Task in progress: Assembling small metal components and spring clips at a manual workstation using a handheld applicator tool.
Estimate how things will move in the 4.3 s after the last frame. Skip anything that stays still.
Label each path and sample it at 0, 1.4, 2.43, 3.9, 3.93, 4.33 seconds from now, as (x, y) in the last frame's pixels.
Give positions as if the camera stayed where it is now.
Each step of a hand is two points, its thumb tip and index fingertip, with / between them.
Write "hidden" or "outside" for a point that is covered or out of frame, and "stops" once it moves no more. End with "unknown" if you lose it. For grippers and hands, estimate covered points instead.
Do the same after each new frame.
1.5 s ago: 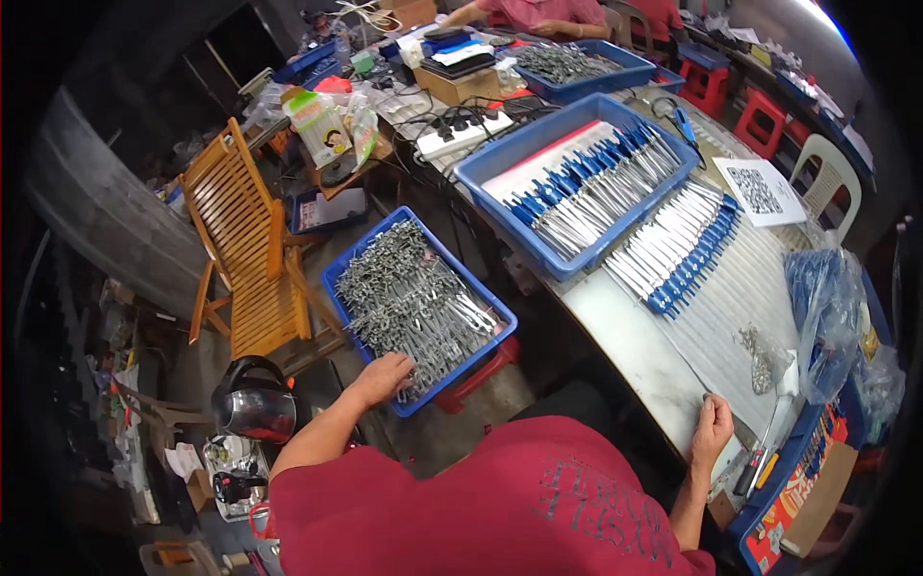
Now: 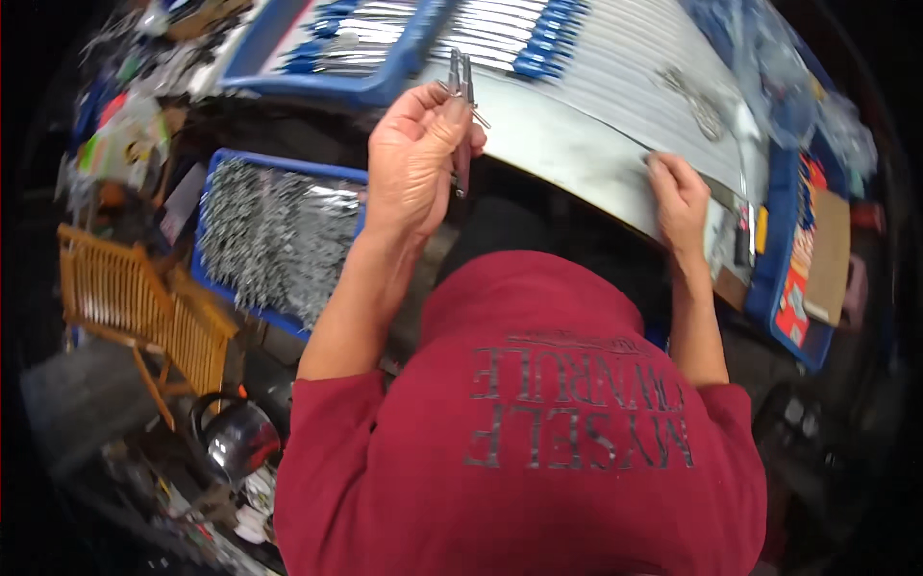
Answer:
metal compass legs with threaded crossbar: (460, 118) (612, 179) (617, 178) (624, 185) stops
left hand: (461, 105)/(457, 93) (615, 168)/(614, 153) (618, 172)/(619, 156) (626, 180)/(626, 161) stops
right hand: (654, 165)/(648, 160) (624, 161)/(617, 165) (632, 168)/(621, 179) (646, 163)/(626, 170) (642, 164)/(624, 171) (634, 169)/(627, 168)

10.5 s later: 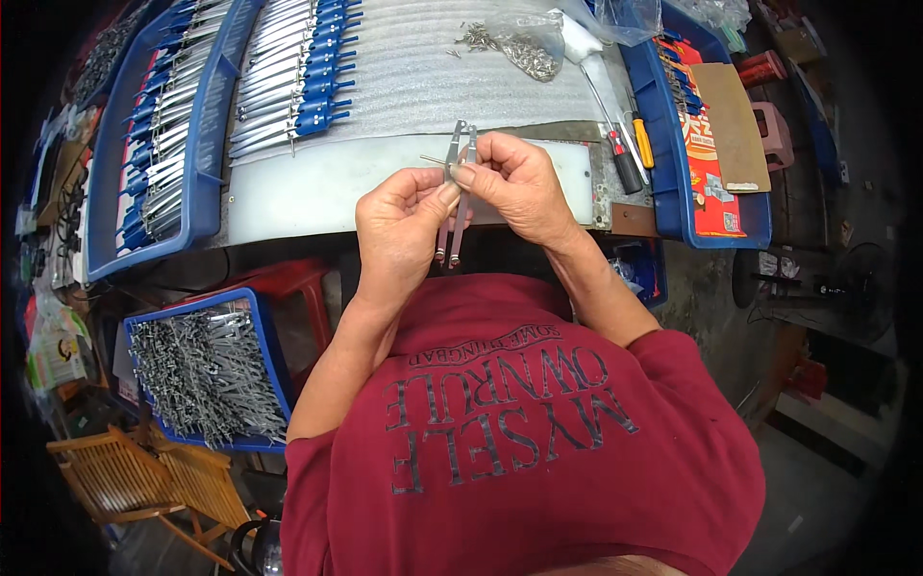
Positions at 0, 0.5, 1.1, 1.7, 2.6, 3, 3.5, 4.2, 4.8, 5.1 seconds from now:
right hand: (458, 175)/(459, 173) (467, 166)/(467, 161) (462, 164)/(463, 166) (463, 160)/(460, 161) (469, 156)/(464, 167) (467, 156)/(463, 164) (463, 177)/(459, 178) (468, 170)/(463, 171) stops

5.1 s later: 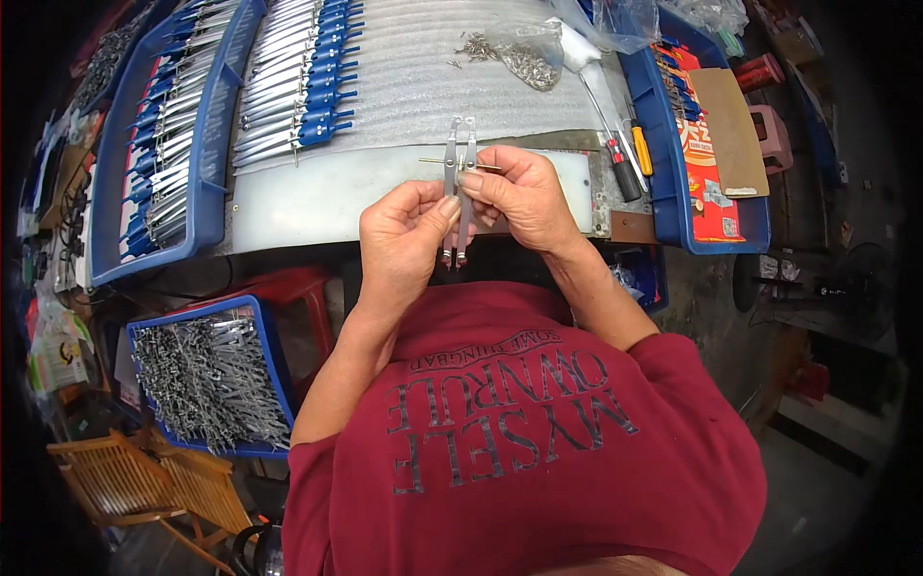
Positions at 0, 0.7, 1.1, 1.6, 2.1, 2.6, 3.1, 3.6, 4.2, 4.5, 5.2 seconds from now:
metal compass legs with threaded crossbar: (459, 190) (457, 189) (456, 187) (455, 194) (456, 189) (451, 174) (453, 168) (454, 173) (447, 187) stops
left hand: (455, 203)/(460, 193) (455, 199)/(459, 189) (456, 196)/(460, 187) (457, 205)/(456, 194) (455, 207)/(457, 188) (448, 202)/(443, 176) (452, 194)/(442, 172) (444, 188)/(450, 176) (435, 169)/(442, 165) (434, 171)/(443, 164) (438, 179)/(441, 169)
right hand: (467, 177)/(458, 180) (463, 175)/(458, 176) (462, 174)/(453, 172) (459, 182)/(457, 186) (464, 171)/(473, 192) (461, 169)/(472, 191) (466, 168)/(478, 189) (472, 163)/(473, 182) (461, 173)/(456, 182) (460, 172)/(454, 179) (455, 181)/(457, 189)

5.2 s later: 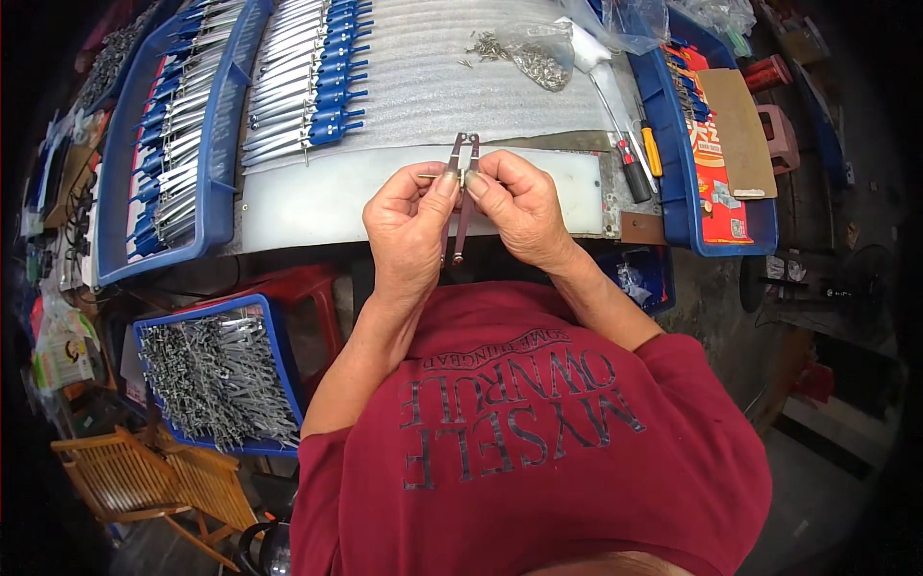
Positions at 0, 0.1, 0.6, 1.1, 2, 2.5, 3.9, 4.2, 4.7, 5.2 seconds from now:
left hand: (451, 179)/(453, 169) (451, 179)/(453, 169) (447, 176)/(454, 170) (451, 178)/(452, 173) (445, 179)/(451, 175) (447, 179)/(455, 179) (444, 177)/(451, 181) (444, 180)/(451, 183) (448, 184)/(456, 175) (448, 197)/(457, 177)

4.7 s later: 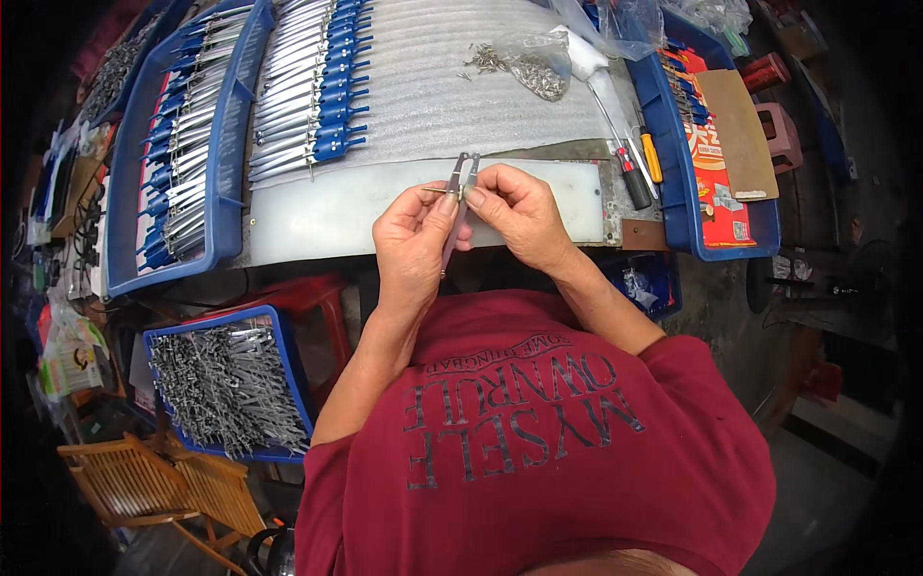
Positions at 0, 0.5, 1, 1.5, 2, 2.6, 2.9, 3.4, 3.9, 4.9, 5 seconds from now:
metal compass legs with threaded crossbar: (457, 206) (466, 197) (470, 200) (461, 219) (469, 220) (469, 216) (474, 218) (472, 215) (472, 209) (464, 202) (463, 205)
left hand: (449, 198)/(457, 188) (449, 211)/(457, 191) (464, 221)/(459, 197) (470, 237)/(469, 224) (470, 239)/(473, 233) (467, 230)/(477, 219) (471, 246)/(479, 223) (465, 242)/(475, 215) (471, 238)/(478, 203) (466, 220)/(472, 208) (466, 220)/(473, 207)
right hand: (471, 194)/(468, 195) (480, 195)/(476, 185) (492, 181)/(480, 173) (484, 182)/(475, 173) (488, 174)/(480, 166) (480, 174)/(473, 166) (483, 175)/(475, 169) (479, 175)/(474, 169) (476, 173)/(472, 156) (466, 182)/(466, 169) (468, 182)/(466, 168)

